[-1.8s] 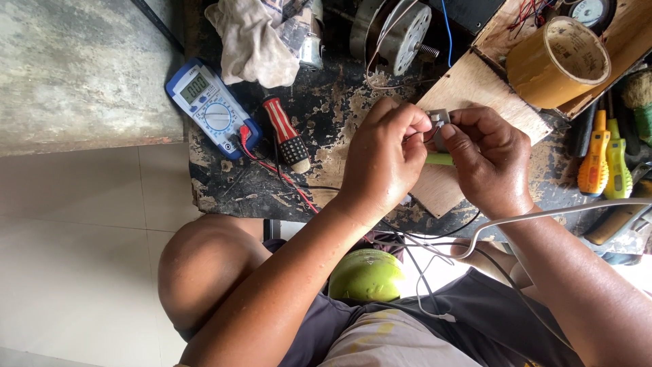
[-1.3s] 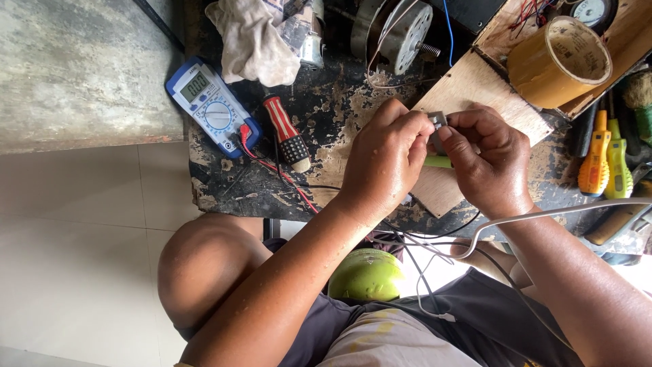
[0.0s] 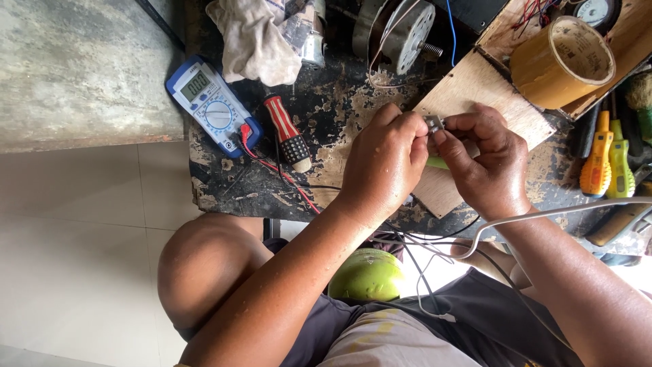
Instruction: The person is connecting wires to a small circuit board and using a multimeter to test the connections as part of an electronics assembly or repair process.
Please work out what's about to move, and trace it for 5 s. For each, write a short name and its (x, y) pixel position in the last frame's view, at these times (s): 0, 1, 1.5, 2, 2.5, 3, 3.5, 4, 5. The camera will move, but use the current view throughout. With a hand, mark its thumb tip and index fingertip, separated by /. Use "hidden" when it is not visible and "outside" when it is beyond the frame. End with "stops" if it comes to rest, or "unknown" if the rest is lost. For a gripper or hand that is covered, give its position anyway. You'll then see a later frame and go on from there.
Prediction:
small blue circuit board: (434, 125) (433, 126) (431, 129) (428, 131) (435, 125) (438, 129) (451, 132) stops
grey cable with stripped wire ends: (425, 134) (424, 134) (424, 136) (422, 138) (424, 136) (426, 139) (437, 143) stops
left hand: (420, 137)/(419, 135) (419, 139)/(417, 136) (417, 139)/(419, 138) (411, 136)/(414, 141) (418, 142)/(417, 136) (422, 145)/(421, 143) (435, 141)/(431, 150) (439, 137)/(436, 152) (443, 142)/(440, 148)
right hand: (443, 133)/(447, 134) (439, 135)/(446, 135) (439, 136)/(444, 137) (432, 139)/(434, 139) (440, 133)/(443, 133) (438, 139)/(444, 135) (443, 144)/(458, 143) stops

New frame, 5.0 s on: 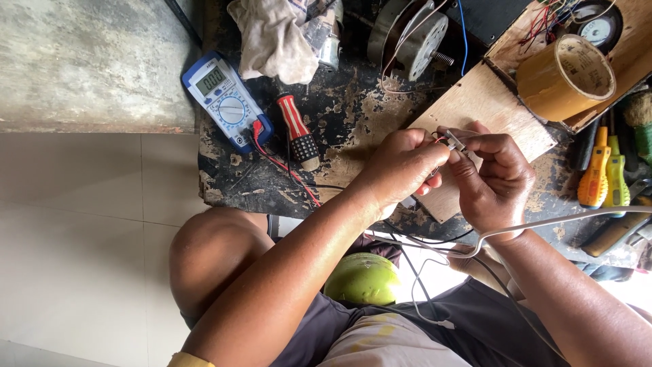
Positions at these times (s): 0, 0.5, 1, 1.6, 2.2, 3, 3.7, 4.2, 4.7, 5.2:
grey cable with stripped wire ends: (445, 149) (443, 149) (443, 149) (439, 150) (440, 143) (432, 134) (427, 139) (436, 141) stops
left hand: (450, 148)/(445, 155) (447, 144)/(440, 157) (440, 148)/(435, 161) (441, 151)/(443, 159) (438, 140)/(436, 150) (426, 129)/(439, 120) (438, 140)/(435, 128) (434, 146)/(439, 124) (435, 149)/(437, 117) (434, 149)/(436, 118)
right hand: (451, 153)/(464, 153) (450, 151)/(466, 154) (449, 153)/(463, 153) (443, 152)/(451, 154) (449, 150)/(460, 140) (438, 150)/(456, 133) (442, 150)/(470, 128) (445, 147)/(459, 131) (438, 151)/(448, 136) (438, 152)/(447, 140)

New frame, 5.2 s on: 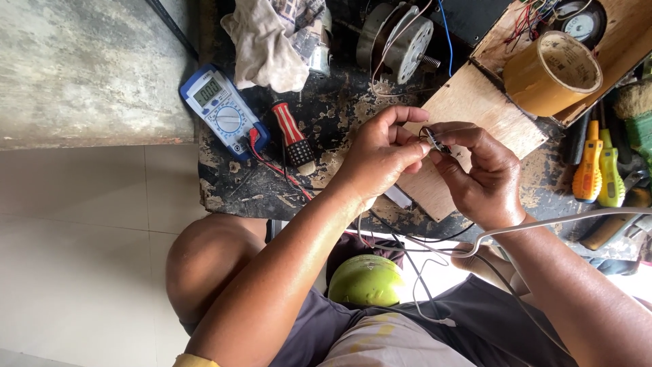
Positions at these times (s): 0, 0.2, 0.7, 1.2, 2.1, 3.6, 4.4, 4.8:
small blue circuit board: (436, 142) (437, 143) (442, 134) (445, 133) (455, 132) (444, 136) stops
grey cable with stripped wire ends: (427, 146) (428, 147) (422, 157) (425, 159) stops
green cylindrical battery: hidden hidden (426, 151) (432, 164) (438, 153) (430, 169) (430, 174) (426, 170)
left hand: (426, 148)/(427, 119) (425, 147)/(425, 118) (411, 133)/(415, 117) (420, 149)/(421, 149) (420, 146)/(431, 141) (426, 153)/(428, 151) (415, 148)/(422, 148) (423, 149)/(425, 147)
right hand: (430, 152)/(438, 139) (430, 153)/(440, 141) (441, 145)/(448, 132) (443, 145)/(447, 132) (450, 141)/(456, 128) (443, 146)/(444, 135) (440, 148)/(443, 140) (437, 145)/(441, 138)

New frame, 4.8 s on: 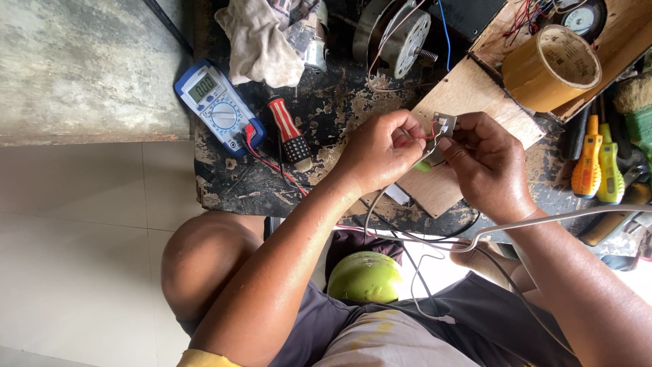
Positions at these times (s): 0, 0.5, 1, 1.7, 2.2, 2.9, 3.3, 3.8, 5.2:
small blue circuit board: (443, 128) (442, 131) (443, 133) (448, 141) (453, 141) (452, 140) (453, 140) (452, 141) (426, 119)
grey cable with stripped wire ends: (426, 154) (425, 149) (433, 144) (421, 139) (425, 141) (424, 140) (421, 137) (412, 141) (393, 128)
green cylindrical battery: (424, 165) (428, 164) (433, 165) (428, 166) (438, 168) (437, 158) (436, 153) (431, 156) (427, 154)
left hand: (420, 145)/(423, 142) (415, 134)/(419, 125) (438, 146)/(429, 146) (425, 137)/(434, 132) (437, 146)/(436, 132) (436, 146)/(436, 130) (433, 141)/(437, 129) (424, 141)/(436, 113) (405, 133)/(404, 107)
right hand: (434, 141)/(439, 133) (437, 141)/(444, 132) (445, 143)/(450, 135) (433, 148)/(450, 129) (438, 146)/(456, 123) (440, 146)/(458, 124) (438, 145)/(454, 124) (437, 144)/(453, 123) (442, 131)/(455, 100)

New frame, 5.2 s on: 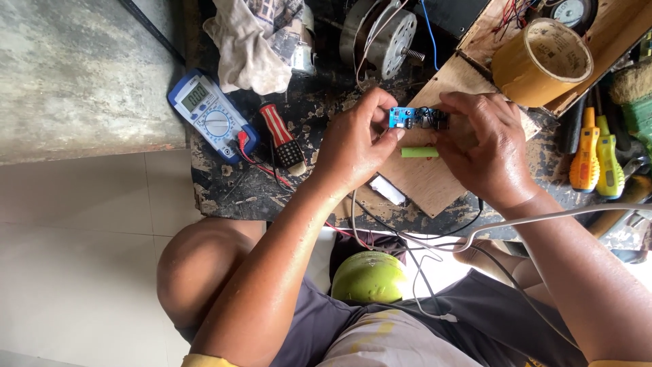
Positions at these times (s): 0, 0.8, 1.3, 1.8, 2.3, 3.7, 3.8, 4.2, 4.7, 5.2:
small blue circuit board: (418, 118) (417, 121) (418, 122) (418, 122) (418, 123) (417, 123) (418, 124) (423, 136) (425, 127) (419, 132)
grey cable with stripped wire ends: (385, 128) (385, 132) (385, 136) (385, 136) (386, 137) (386, 137) (386, 138) (396, 142) (405, 135) (404, 136)
green cylindrical battery: (419, 152) (419, 152) (419, 152) (419, 152) (419, 152) (419, 152) (419, 152) (419, 166) (417, 156) (415, 163)
left hand: (397, 133)/(394, 107) (396, 136)/(395, 112) (398, 137)/(393, 113) (398, 137)/(393, 114) (398, 139)/(394, 114) (400, 141)/(395, 112) (400, 137)/(396, 109) (405, 143)/(409, 113) (401, 145)/(404, 137) (399, 142)/(403, 139)
right hand: (435, 129)/(446, 97) (433, 132)/(445, 99) (431, 132)/(446, 104) (433, 133)/(448, 105) (433, 132)/(448, 104) (434, 133)/(447, 104) (435, 135)/(446, 105) (413, 146)/(419, 120) (419, 142)/(422, 115) (410, 147)/(412, 116)

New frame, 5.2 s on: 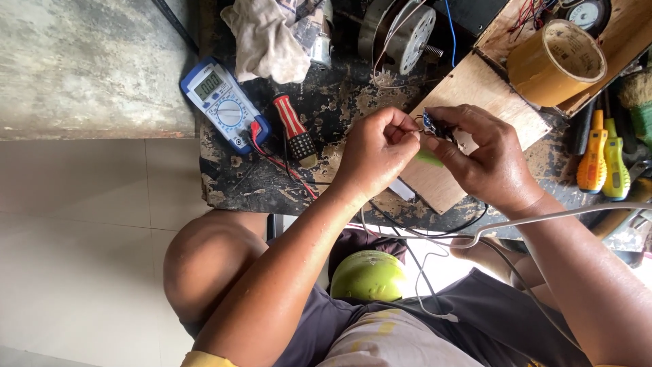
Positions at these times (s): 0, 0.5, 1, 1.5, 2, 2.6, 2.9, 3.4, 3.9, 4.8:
small blue circuit board: (436, 126) (438, 118) (442, 114) (442, 117) (434, 117) stops
grey cable with stripped wire ends: (418, 131) (417, 134) (412, 130) (402, 134) (387, 139) (393, 150) (395, 152) (362, 146) (368, 146) (354, 223)
green cylindrical battery: (430, 158) (433, 155) (431, 150) (426, 150) (417, 146) stops
left hand: (413, 137)/(417, 135) (415, 139)/(410, 143) (407, 137)/(409, 140) (402, 143)/(399, 142) (388, 147)/(383, 147) (394, 155)/(390, 158) (394, 159)/(389, 158) (359, 153)/(359, 155) (366, 152)/(367, 155) (354, 224)/(349, 230)
right hand: (425, 142)/(428, 112) (434, 135)/(435, 111) (437, 133)/(437, 109) (433, 128)/(433, 103) (429, 130)/(430, 91) (400, 144)/(405, 150) (405, 148)/(406, 150) (406, 146)/(400, 131) (491, 160)/(506, 161) (474, 186)/(482, 179)

